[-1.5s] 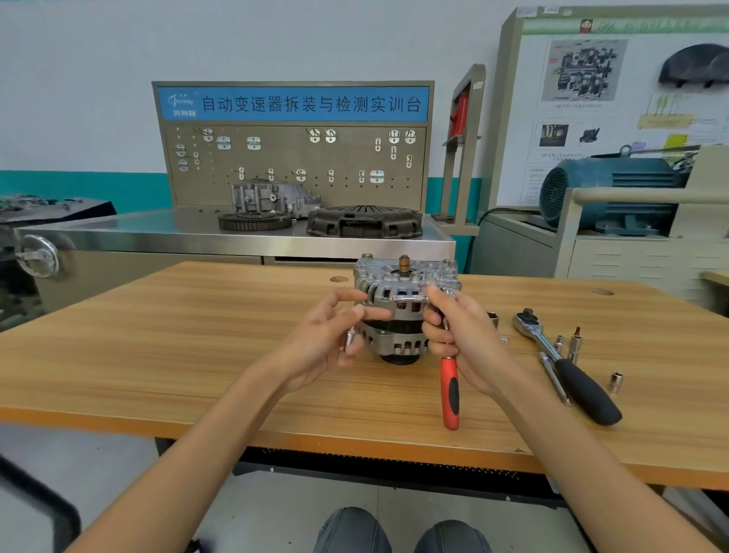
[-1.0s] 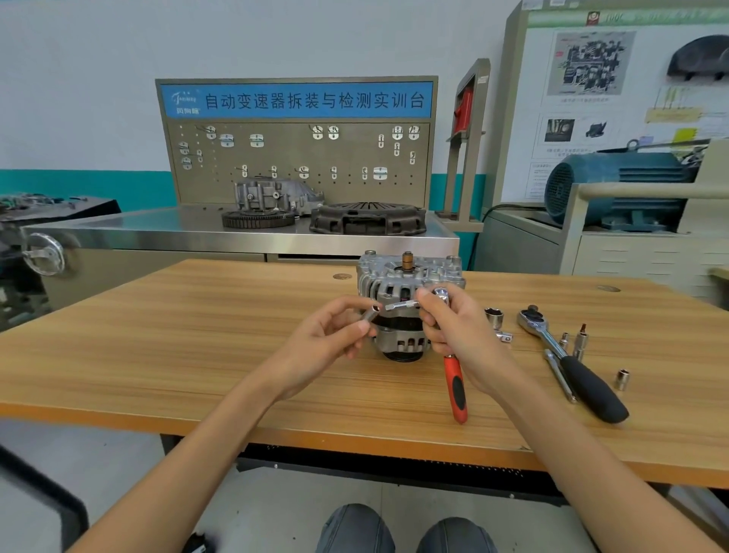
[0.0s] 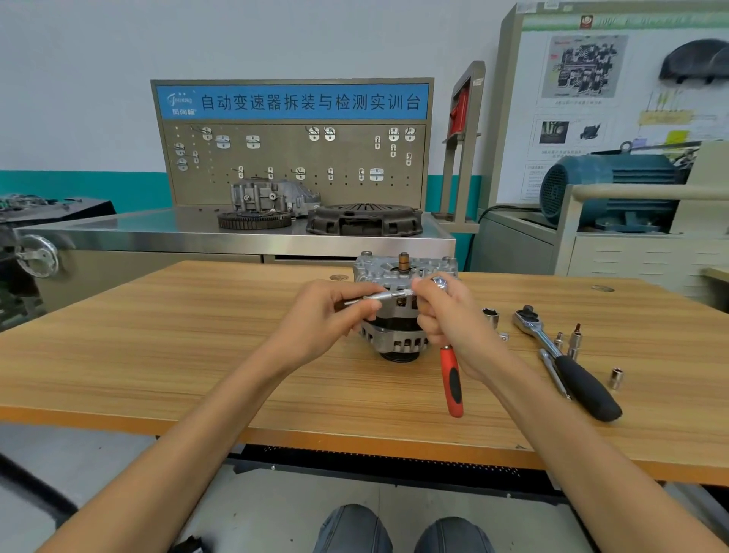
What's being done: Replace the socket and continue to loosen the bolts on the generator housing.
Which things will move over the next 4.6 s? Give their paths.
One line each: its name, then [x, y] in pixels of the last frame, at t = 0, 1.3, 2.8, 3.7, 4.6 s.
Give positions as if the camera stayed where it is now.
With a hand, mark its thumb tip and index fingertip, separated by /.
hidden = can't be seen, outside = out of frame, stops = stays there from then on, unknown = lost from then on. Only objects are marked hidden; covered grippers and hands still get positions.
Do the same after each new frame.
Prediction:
red-handled ratchet wrench with extension bar: [447, 345] [410, 197] [391, 206] [448, 207] [397, 219]
slim chrome socket: [364, 299] [384, 274] [387, 277] [388, 282] [397, 281]
left hand: [376, 302]/[390, 282] [358, 266]/[374, 230] [391, 261]/[407, 252] [388, 259]/[401, 267] [407, 263]/[418, 264]
right hand: [411, 277]/[420, 294] [398, 200]/[422, 205] [374, 219]/[388, 222] [361, 189]/[374, 206] [379, 174]/[390, 207]

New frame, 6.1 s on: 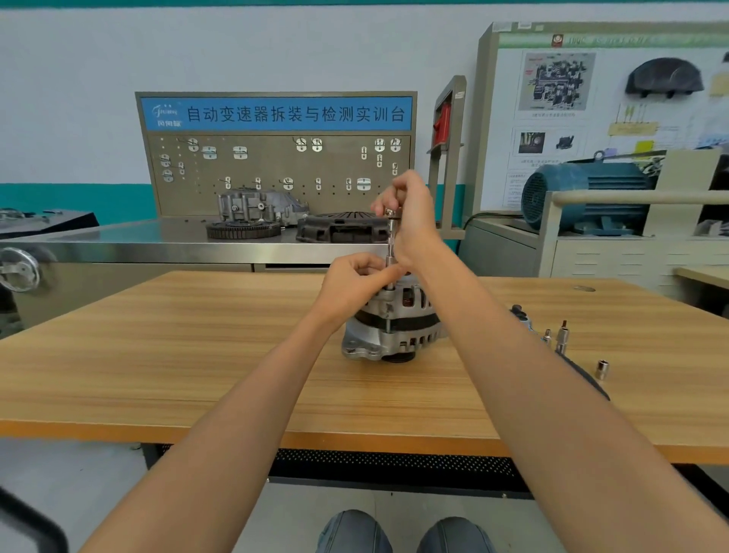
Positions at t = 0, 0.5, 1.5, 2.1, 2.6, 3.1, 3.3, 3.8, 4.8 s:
red-handled ratchet wrench with extension bar: [391, 214] [401, 211] [423, 206] [357, 211] [458, 220] [443, 213] [351, 210] [434, 209] [388, 210]
left hand: [404, 268]/[395, 274] [399, 274]/[404, 273] [382, 281]/[390, 281] [397, 268]/[405, 267] [377, 276]/[389, 264] [386, 273]/[393, 276] [402, 268]/[399, 270] [381, 275]/[391, 277] [394, 259]/[407, 263]
right hand: [390, 183]/[391, 204] [385, 188]/[373, 212] [371, 206]/[366, 212] [394, 184]/[384, 211] [371, 234]/[389, 209] [378, 204]/[372, 209] [399, 179]/[391, 205] [372, 215]/[375, 213] [390, 189]/[370, 204]

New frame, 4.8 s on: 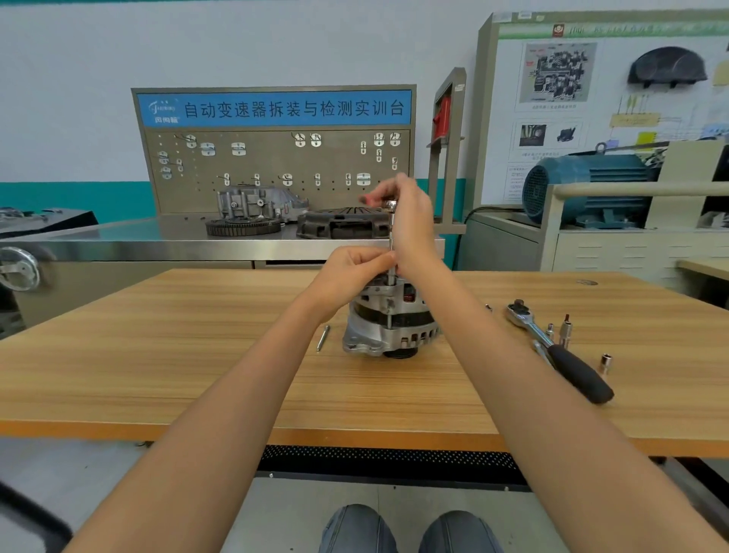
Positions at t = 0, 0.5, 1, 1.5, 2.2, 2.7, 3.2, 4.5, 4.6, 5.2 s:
red-handled ratchet wrench with extension bar: [388, 205] [443, 212] [359, 208] [461, 213] [368, 206] [457, 208] [393, 205] [452, 207] [457, 208] [415, 206]
left hand: [395, 255]/[409, 259] [390, 257]/[402, 269] [394, 257]/[406, 258] [380, 267]/[396, 273] [399, 261]/[410, 262] [392, 267]/[405, 261] [398, 261]/[408, 251] [401, 266]/[402, 259] [391, 267]/[392, 264] [396, 260]/[401, 252]
right hand: [391, 184]/[371, 200] [382, 193]/[381, 202] [395, 177]/[379, 196] [383, 231]/[394, 196] [400, 176]/[393, 191] [391, 213]/[391, 202] [389, 192]/[370, 208] [376, 181]/[374, 212] [378, 201]/[395, 212] [386, 183]/[373, 212]

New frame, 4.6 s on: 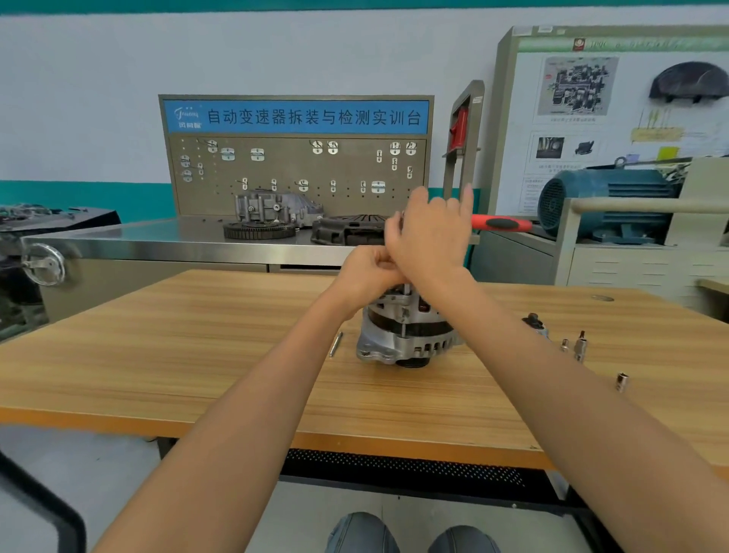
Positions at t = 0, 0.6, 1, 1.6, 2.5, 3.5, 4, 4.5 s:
red-handled ratchet wrench with extension bar: [475, 221] [434, 218] [406, 216] [450, 214] [387, 213] [477, 225] [416, 214] [399, 210]
left hand: [407, 277]/[409, 274] [412, 270]/[418, 263] [412, 264]/[423, 273] [397, 267]/[412, 272] [411, 268]/[420, 270] [402, 269]/[414, 263] [408, 274]/[419, 273] [414, 264]/[423, 261]
right hand: [397, 212]/[413, 223] [405, 196]/[392, 224] [411, 194]/[387, 224] [389, 207]/[386, 215] [402, 197]/[392, 203] [394, 240]/[411, 206] [400, 207]/[394, 214] [423, 192]/[418, 205]

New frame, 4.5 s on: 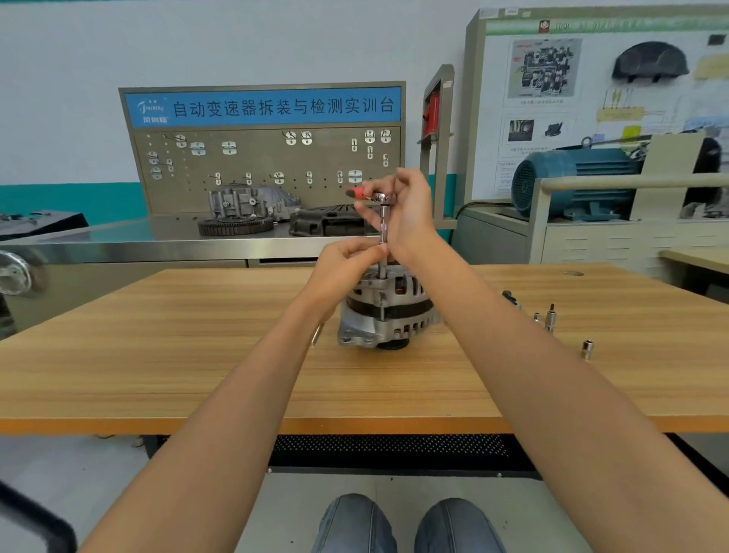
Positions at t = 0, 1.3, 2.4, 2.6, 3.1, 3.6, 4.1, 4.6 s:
red-handled ratchet wrench with extension bar: [368, 195] [373, 198] [442, 199] [378, 201] [442, 204] [383, 199] [415, 190] [440, 198]
left hand: [387, 248]/[395, 245] [390, 254]/[395, 251] [371, 258]/[377, 259] [387, 256]/[396, 256] [369, 259]/[377, 256] [389, 256]/[395, 258] [384, 257]/[392, 253] [368, 258]/[376, 257]
right hand: [391, 176]/[386, 189] [380, 180]/[373, 190] [353, 213]/[369, 193] [378, 176]/[377, 193] [358, 212]/[375, 189] [380, 179]/[376, 190] [365, 179]/[365, 198] [360, 215]/[372, 193]

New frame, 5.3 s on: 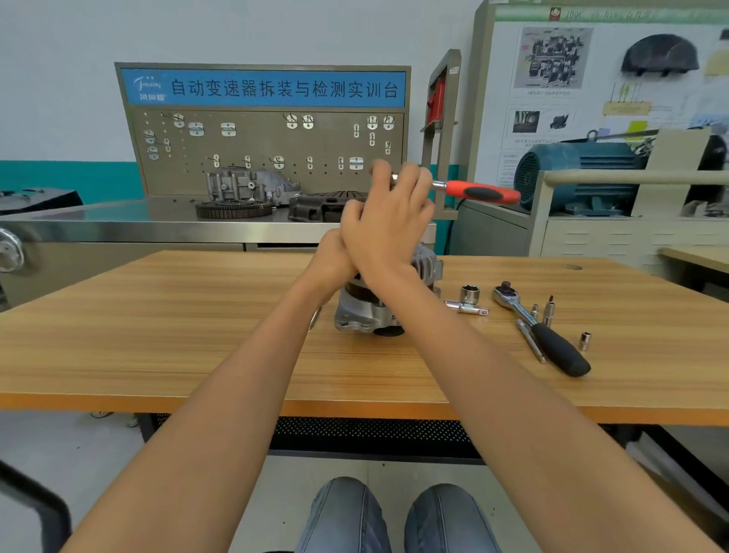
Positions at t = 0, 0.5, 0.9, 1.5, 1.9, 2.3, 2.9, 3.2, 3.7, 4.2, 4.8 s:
red-handled ratchet wrench with extension bar: [449, 187] [366, 179] [433, 173] [442, 183] [365, 177] [439, 175] [448, 183] [428, 175] [444, 180] [355, 174] [426, 174]
left hand: [367, 247]/[376, 246] [385, 242]/[394, 238] [370, 247]/[382, 248] [358, 243]/[371, 234] [391, 241]/[398, 239] [367, 237]/[374, 235] [373, 238]/[376, 230] [383, 247]/[390, 241] [377, 234]/[377, 228] [387, 245]/[386, 243] [383, 248]/[391, 241]
right hand: [364, 201]/[376, 174] [382, 157]/[371, 174] [361, 167]/[355, 180] [356, 202]/[375, 165] [379, 166]/[375, 168] [352, 184]/[368, 169] [361, 199]/[374, 177] [375, 152]/[368, 175] [356, 196]/[378, 168] [375, 154]/[371, 167] [380, 160]/[373, 173]

